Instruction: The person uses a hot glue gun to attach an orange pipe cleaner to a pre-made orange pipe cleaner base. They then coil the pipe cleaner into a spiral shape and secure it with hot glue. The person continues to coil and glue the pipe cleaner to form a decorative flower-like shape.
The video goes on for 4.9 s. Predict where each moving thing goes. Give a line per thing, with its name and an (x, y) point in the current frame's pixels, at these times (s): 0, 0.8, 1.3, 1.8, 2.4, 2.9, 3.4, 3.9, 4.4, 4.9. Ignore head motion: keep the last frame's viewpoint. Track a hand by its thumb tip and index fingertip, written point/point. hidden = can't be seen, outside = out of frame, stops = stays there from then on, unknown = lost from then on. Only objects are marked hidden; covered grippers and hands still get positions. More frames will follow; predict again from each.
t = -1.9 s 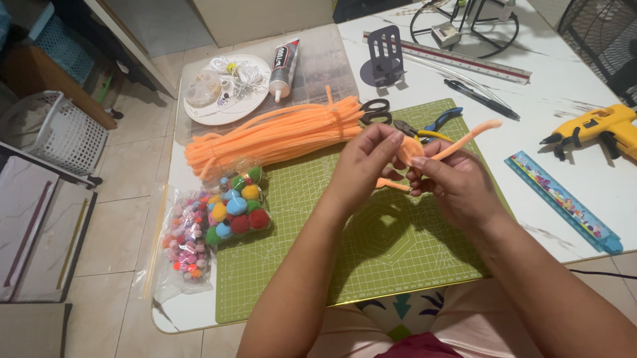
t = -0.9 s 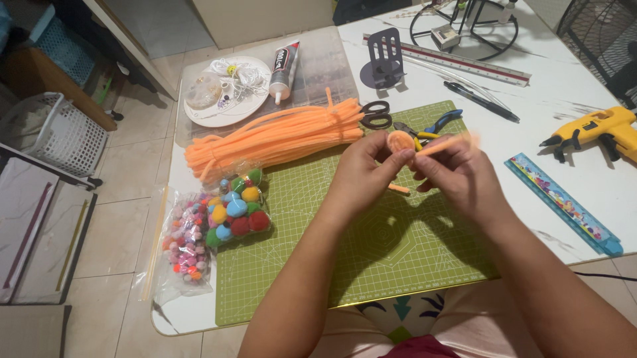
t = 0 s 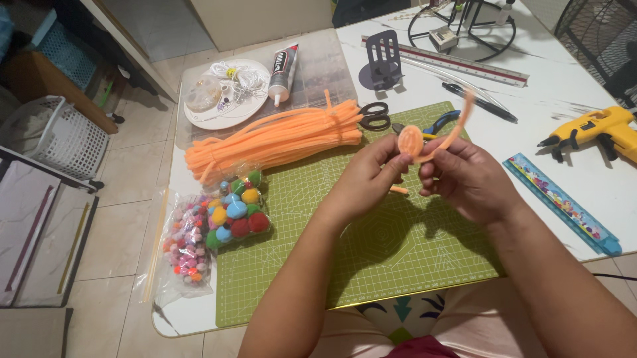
coiled orange pipe cleaner: (410, 141) (397, 147) (406, 151) (424, 153) (428, 160) (427, 160) stops
yellow hot glue gun: (598, 127) (598, 127) (614, 117) outside (600, 146) (581, 154) (579, 157) (582, 155) (582, 155) outside
left hand: (410, 158)/(414, 151) (394, 162)/(385, 165) (403, 164)/(388, 170) (403, 162)/(408, 155) (408, 168)/(415, 159) (409, 167)/(415, 159) (408, 167)/(414, 159) (409, 168)/(414, 160) (408, 168)/(412, 159) (404, 166)/(408, 159)
right hand: (443, 151)/(427, 153) (627, 89)/(623, 98) (614, 160)/outside outside/(635, 155) (574, 204)/(548, 176) (551, 211)/(536, 184) (551, 215)/(538, 188) (554, 212)/(543, 186) (558, 212)/(545, 184) (619, 147)/(591, 128)

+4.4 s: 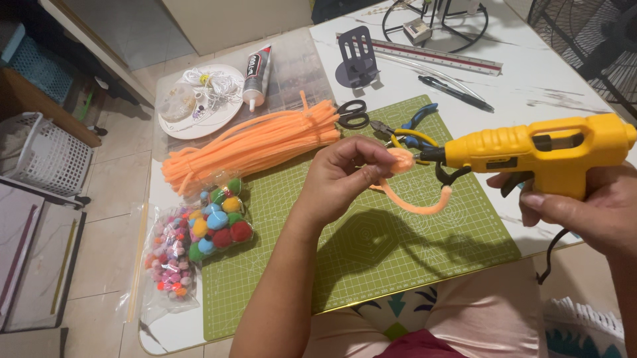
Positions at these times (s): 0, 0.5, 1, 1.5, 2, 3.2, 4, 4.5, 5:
coiled orange pipe cleaner: (400, 160) (396, 161) (398, 159) (389, 158) (387, 159) (380, 126) (398, 131) (381, 181) (378, 181)
yellow hot glue gun: (543, 149) (612, 61) (621, 78) (501, 123) (509, 122) (567, 117) stops
left hand: (382, 170)/(385, 161) (378, 168)/(381, 161) (382, 167)/(377, 156) (377, 163)/(374, 151) (376, 164)/(373, 151) (373, 142)/(370, 144) (388, 145)/(385, 135) (382, 163)/(383, 153) (378, 160)/(378, 155)
right hand: (532, 204)/(519, 176) (587, 134)/(560, 117) (620, 109)/(593, 120) (515, 153)/(509, 153) (525, 153)/(516, 149) (493, 144)/(488, 140) (412, 146)/(410, 148) (398, 187)/(401, 178) (392, 189)/(395, 184)

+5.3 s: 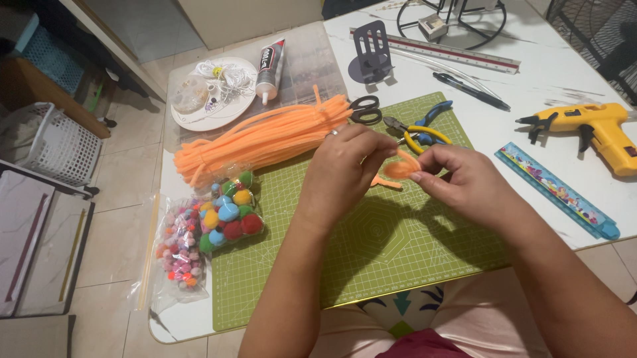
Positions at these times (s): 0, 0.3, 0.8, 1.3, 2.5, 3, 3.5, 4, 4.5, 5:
coiled orange pipe cleaner: (400, 169) (411, 159) (418, 150) (419, 143) (412, 138) (418, 145) (421, 137) (413, 137) (406, 137) (399, 134)
left hand: (389, 152)/(390, 146) (389, 152)/(391, 141) (393, 150)/(398, 135) (395, 150)/(398, 131) (398, 145)/(390, 119) (382, 140)/(384, 124) (397, 148)/(392, 131) (402, 148)/(392, 128) (400, 147)/(391, 124) (395, 143)/(383, 122)
right hand: (415, 178)/(418, 177) (424, 171)/(425, 169) (432, 161)/(430, 162) (431, 155)/(430, 155) (427, 148)/(425, 151) (431, 156)/(429, 154) (436, 148)/(434, 148) (428, 150)/(428, 151) (421, 152)/(411, 156) (408, 163)/(406, 155)

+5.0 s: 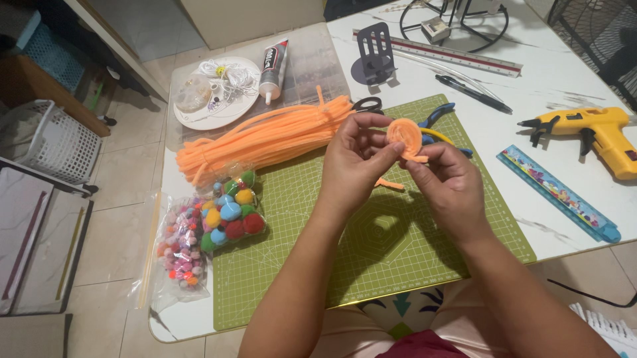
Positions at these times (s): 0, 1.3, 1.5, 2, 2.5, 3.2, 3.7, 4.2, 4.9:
coiled orange pipe cleaner: (404, 136) (387, 161) (389, 163) (396, 171) (386, 158) (392, 160) (391, 155) (391, 153) (394, 159)
left hand: (400, 145)/(388, 124) (405, 168)/(401, 165) (406, 174)/(402, 165) (405, 181)/(404, 170) (399, 165)/(398, 158) (406, 167)/(404, 159) (403, 163)/(402, 158) (401, 161)/(400, 153) (407, 167)/(406, 159)
right hand: (412, 165)/(410, 157) (411, 174)/(409, 169) (413, 174)/(413, 170) (421, 174)/(416, 177) (413, 174)/(421, 157) (422, 169)/(417, 166) (419, 171)/(421, 162) (422, 160)/(417, 156) (417, 173)/(424, 165)

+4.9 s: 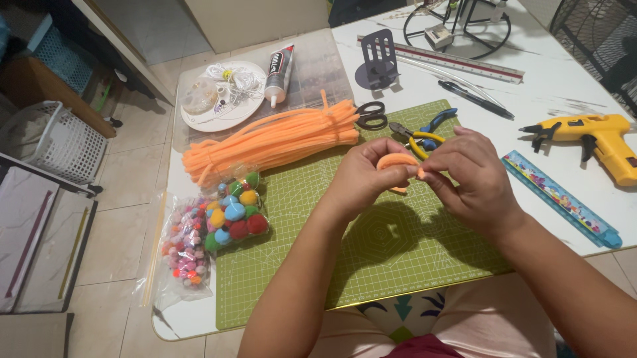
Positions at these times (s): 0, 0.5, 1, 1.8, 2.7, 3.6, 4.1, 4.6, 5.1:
coiled orange pipe cleaner: (397, 161) (395, 159) (394, 158) (409, 170) (420, 150) (419, 156) (413, 172) (422, 152) (418, 151)
left hand: (410, 170)/(409, 162) (410, 167)/(407, 161) (408, 167)/(404, 162) (419, 183)/(415, 137) (412, 158)/(408, 161) (408, 159)/(398, 145) (415, 165)/(400, 136) (397, 149)/(384, 149) (404, 148)/(400, 141)
right hand: (419, 175)/(427, 168) (428, 172)/(428, 164) (421, 169)/(426, 163) (430, 174)/(427, 181) (431, 161)/(422, 166) (428, 166)/(423, 174) (418, 178)/(421, 174) (432, 161)/(427, 170) (424, 163)/(422, 168)

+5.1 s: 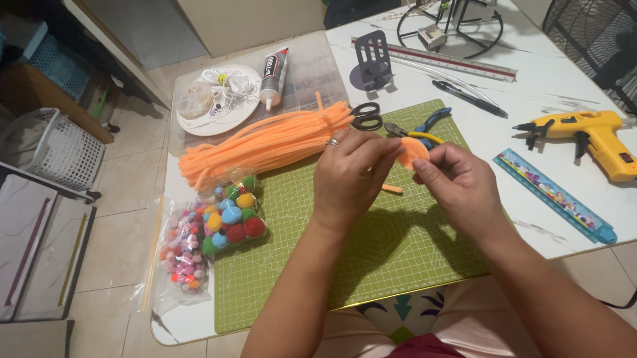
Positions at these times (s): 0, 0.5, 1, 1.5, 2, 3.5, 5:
coiled orange pipe cleaner: (413, 152) (408, 158) (422, 106) (395, 119) (377, 142) (394, 148) (392, 159)
left hand: (398, 149)/(394, 143) (370, 134)/(367, 137) (373, 140)/(371, 146) (394, 156)/(396, 158) (368, 140)/(362, 142) (385, 144)/(381, 147) (385, 150)/(384, 142)
right hand: (419, 164)/(417, 168) (416, 168)/(422, 174) (431, 118)/(431, 127) (409, 126)/(409, 132) (378, 143)/(378, 145) (391, 148)/(387, 150) (395, 142)/(394, 148)

